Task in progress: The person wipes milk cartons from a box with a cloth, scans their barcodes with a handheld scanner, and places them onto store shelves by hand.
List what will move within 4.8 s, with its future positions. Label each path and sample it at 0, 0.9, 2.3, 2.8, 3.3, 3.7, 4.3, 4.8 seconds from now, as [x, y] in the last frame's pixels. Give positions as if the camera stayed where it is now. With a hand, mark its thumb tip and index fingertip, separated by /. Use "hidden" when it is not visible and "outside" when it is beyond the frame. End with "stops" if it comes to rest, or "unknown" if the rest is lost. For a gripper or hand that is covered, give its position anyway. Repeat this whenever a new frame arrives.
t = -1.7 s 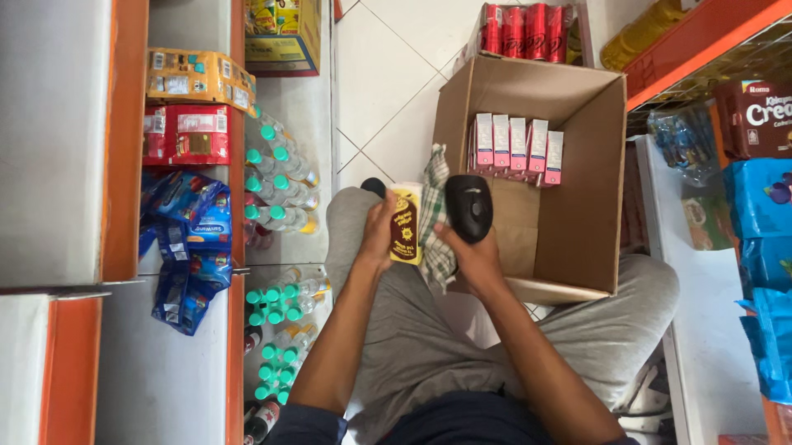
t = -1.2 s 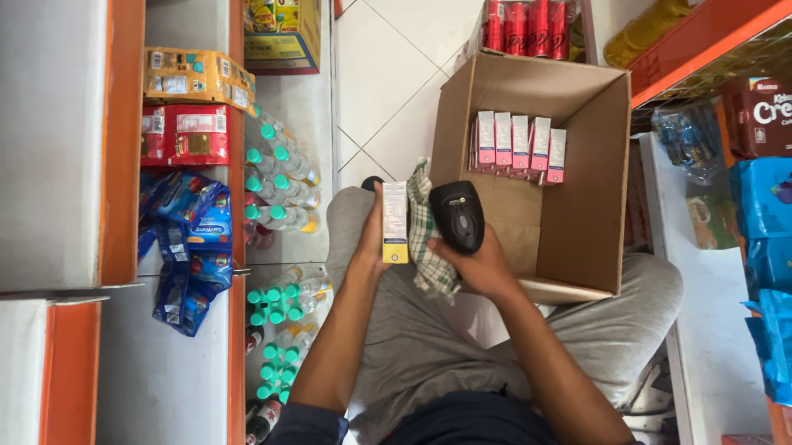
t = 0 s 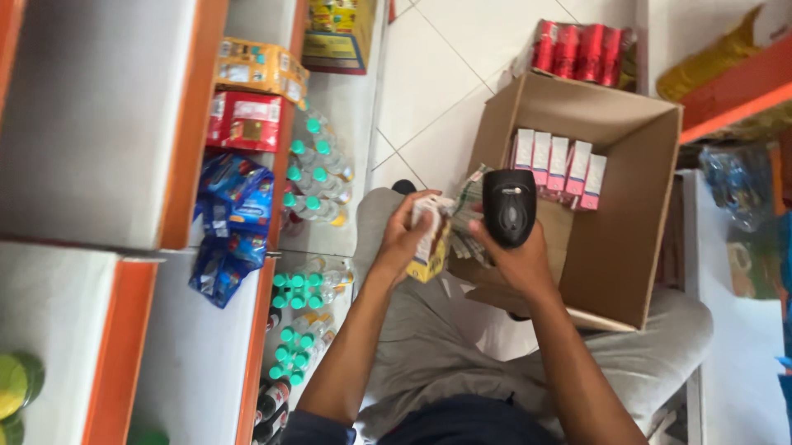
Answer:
black handheld barcode scanner: [509, 206] [432, 165] outside outside [246, 37] [612, 205] [602, 232] [602, 224]
green checked cloth: [468, 220] [486, 204] stops
yellow chocolate milk carton: [428, 237] [347, 268] outside outside outside hidden hidden hidden
left hand: [427, 208]/[434, 200] [389, 294]/[366, 235] [172, 192]/[118, 177] [161, 186]/[110, 175] [211, 137]/[163, 100] [535, 209]/[535, 189] [565, 218]/[580, 194] [558, 195]/[574, 171]
right hand: [473, 226]/[481, 215] [400, 184]/[402, 170] outside/[2, 4] outside [204, 78]/[222, 58] [573, 202]/[591, 204] [603, 257]/[609, 234] [604, 244]/[607, 225]

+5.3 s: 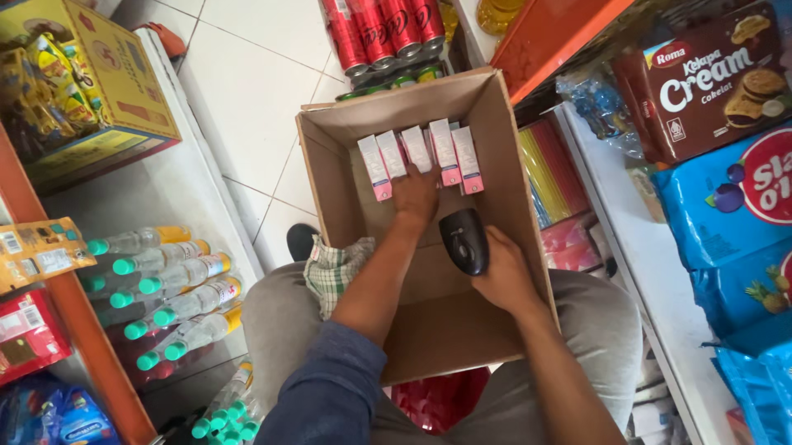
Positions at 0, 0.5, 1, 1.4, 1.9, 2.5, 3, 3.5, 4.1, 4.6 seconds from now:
black handheld barcode scanner: [464, 241] [478, 232] [499, 225] [480, 251] [439, 285] [439, 285] [495, 258] [344, 349] outside outside
pink strawberry milk carton: [417, 150] [438, 185] [444, 252] [409, 258] [413, 238] [416, 239] [411, 295] outside outside hidden
left hand: [432, 188]/[434, 169] [435, 183]/[429, 172] [422, 276]/[425, 234] [417, 245]/[414, 232] [422, 250]/[415, 226] [425, 261]/[416, 227] [428, 306]/[406, 244] outside/[15, 425] outside outside
right hand: [477, 262]/[471, 243] [456, 252]/[472, 233] [462, 246]/[470, 219] [447, 273]/[455, 263] [413, 311]/[419, 300] [412, 310]/[420, 298] [445, 281]/[458, 270] [325, 419]/[309, 336] outside outside

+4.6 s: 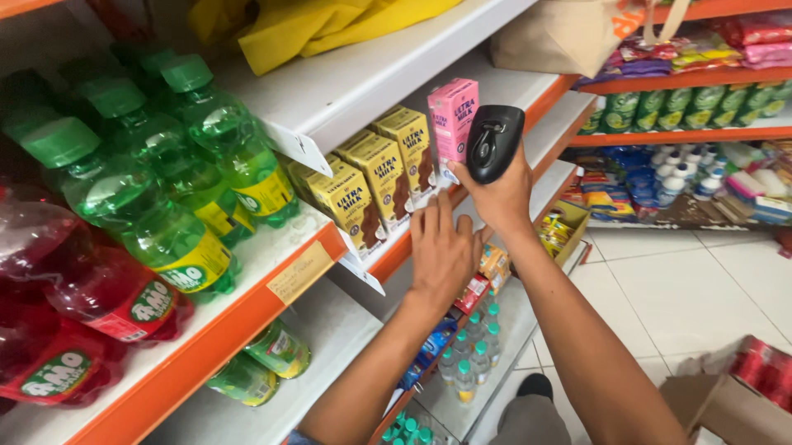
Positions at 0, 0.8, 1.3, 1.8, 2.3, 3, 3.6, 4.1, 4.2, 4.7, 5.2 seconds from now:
black handheld barcode scanner: [493, 143] [485, 153] [732, 375] outside [689, 442] outside outside outside outside outside outside
pink strawberry milk carton: [454, 124] [433, 115] stops
pink strawberry milk carton: [719, 440] [719, 440] [719, 440] [719, 440] [713, 420] outside outside outside outside outside outside
left hand: [480, 233]/[460, 221] [478, 234]/[464, 211] [641, 372]/[646, 340] outside/[723, 430] outside/[716, 435] outside/[721, 422] outside outside outside outside outside
right hand: [451, 163]/[489, 134] [452, 167]/[478, 146] [671, 353]/[690, 347] outside outside outside outside outside outside outside outside

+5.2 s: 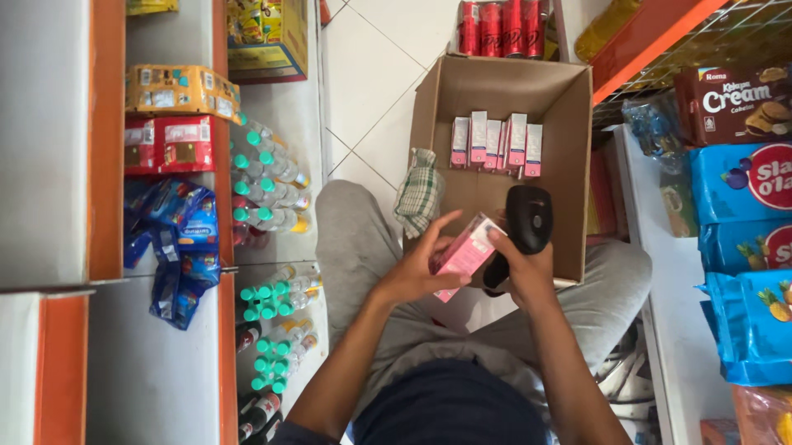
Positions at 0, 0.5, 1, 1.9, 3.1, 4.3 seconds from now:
black handheld barcode scanner: [528, 220] [469, 197] [251, 119] outside outside outside
pink strawberry milk carton: [467, 256] [396, 194] [141, 136] outside outside outside
left hand: [467, 283]/[458, 213] [376, 182]/[356, 136] [116, 147]/[63, 78] [24, 143]/outside outside outside
right hand: [492, 235]/[500, 215] [443, 241]/[457, 189] [223, 190]/[221, 141] outside outside outside

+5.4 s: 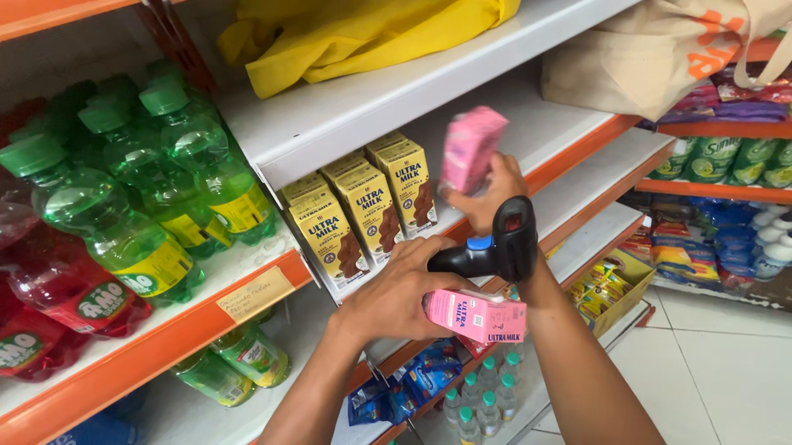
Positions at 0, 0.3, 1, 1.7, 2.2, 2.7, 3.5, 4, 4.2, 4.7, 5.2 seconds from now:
black handheld barcode scanner: [505, 244] [506, 244] [533, 267] [569, 319] [571, 227] [498, 183] [624, 283] outside outside outside outside
pink strawberry milk carton: [470, 150] [440, 154] [427, 205] [427, 205] [427, 205] [427, 205] [427, 205] hidden hidden hidden hidden
pink strawberry milk carton: [476, 315] [476, 318] [497, 338] [503, 279] [511, 207] [453, 168] [480, 168] hidden hidden hidden hidden
left hand: [453, 336]/[473, 294] [456, 336]/[473, 295] [489, 408]/[500, 351] [461, 298]/[484, 259] [468, 309]/[451, 273] [476, 282]/[460, 255] [519, 305]/[511, 265] outside outside outside outside
right hand: [447, 189]/[474, 164] [433, 199]/[460, 173] [548, 310]/[523, 286] [495, 332]/[525, 329] [493, 243]/[539, 237] [447, 207]/[486, 187] [579, 280]/[608, 278] outside outside outside outside

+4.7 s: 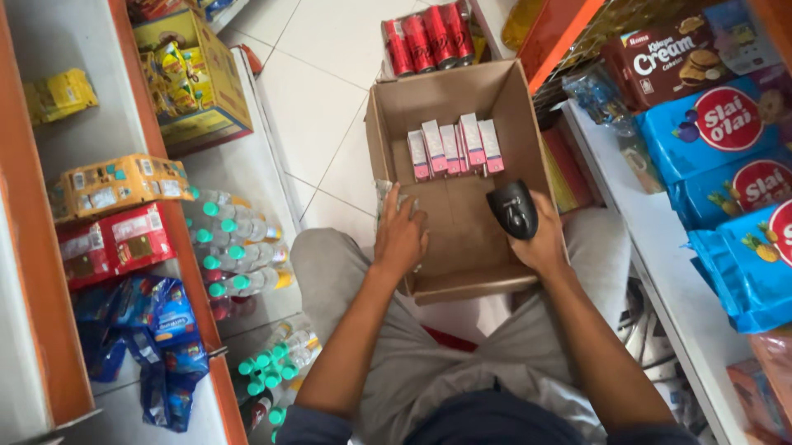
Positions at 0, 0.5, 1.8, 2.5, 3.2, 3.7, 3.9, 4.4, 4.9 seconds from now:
black handheld barcode scanner: [514, 210] [506, 206] [505, 209] [525, 200] [515, 164] [516, 168] [514, 202] [444, 311] [467, 285]
pink strawberry milk carton: [434, 146] [434, 146] [441, 140] [468, 218] [467, 175] [466, 199] [462, 233] [408, 251] [404, 284]
left hand: [426, 234]/[423, 217] [424, 232]/[416, 210] [448, 162]/[441, 155] [445, 255]/[449, 213] [468, 193]/[460, 179] [466, 213]/[460, 193] [466, 240]/[457, 217] [423, 283]/[401, 252] [413, 287]/[393, 258]
right hand: [511, 223]/[512, 200] [509, 223]/[514, 200] [501, 219]/[510, 212] [495, 212]/[501, 199] [479, 184]/[492, 166] [475, 197]/[490, 173] [482, 226]/[489, 206] [426, 337]/[433, 317] [440, 313]/[445, 298]

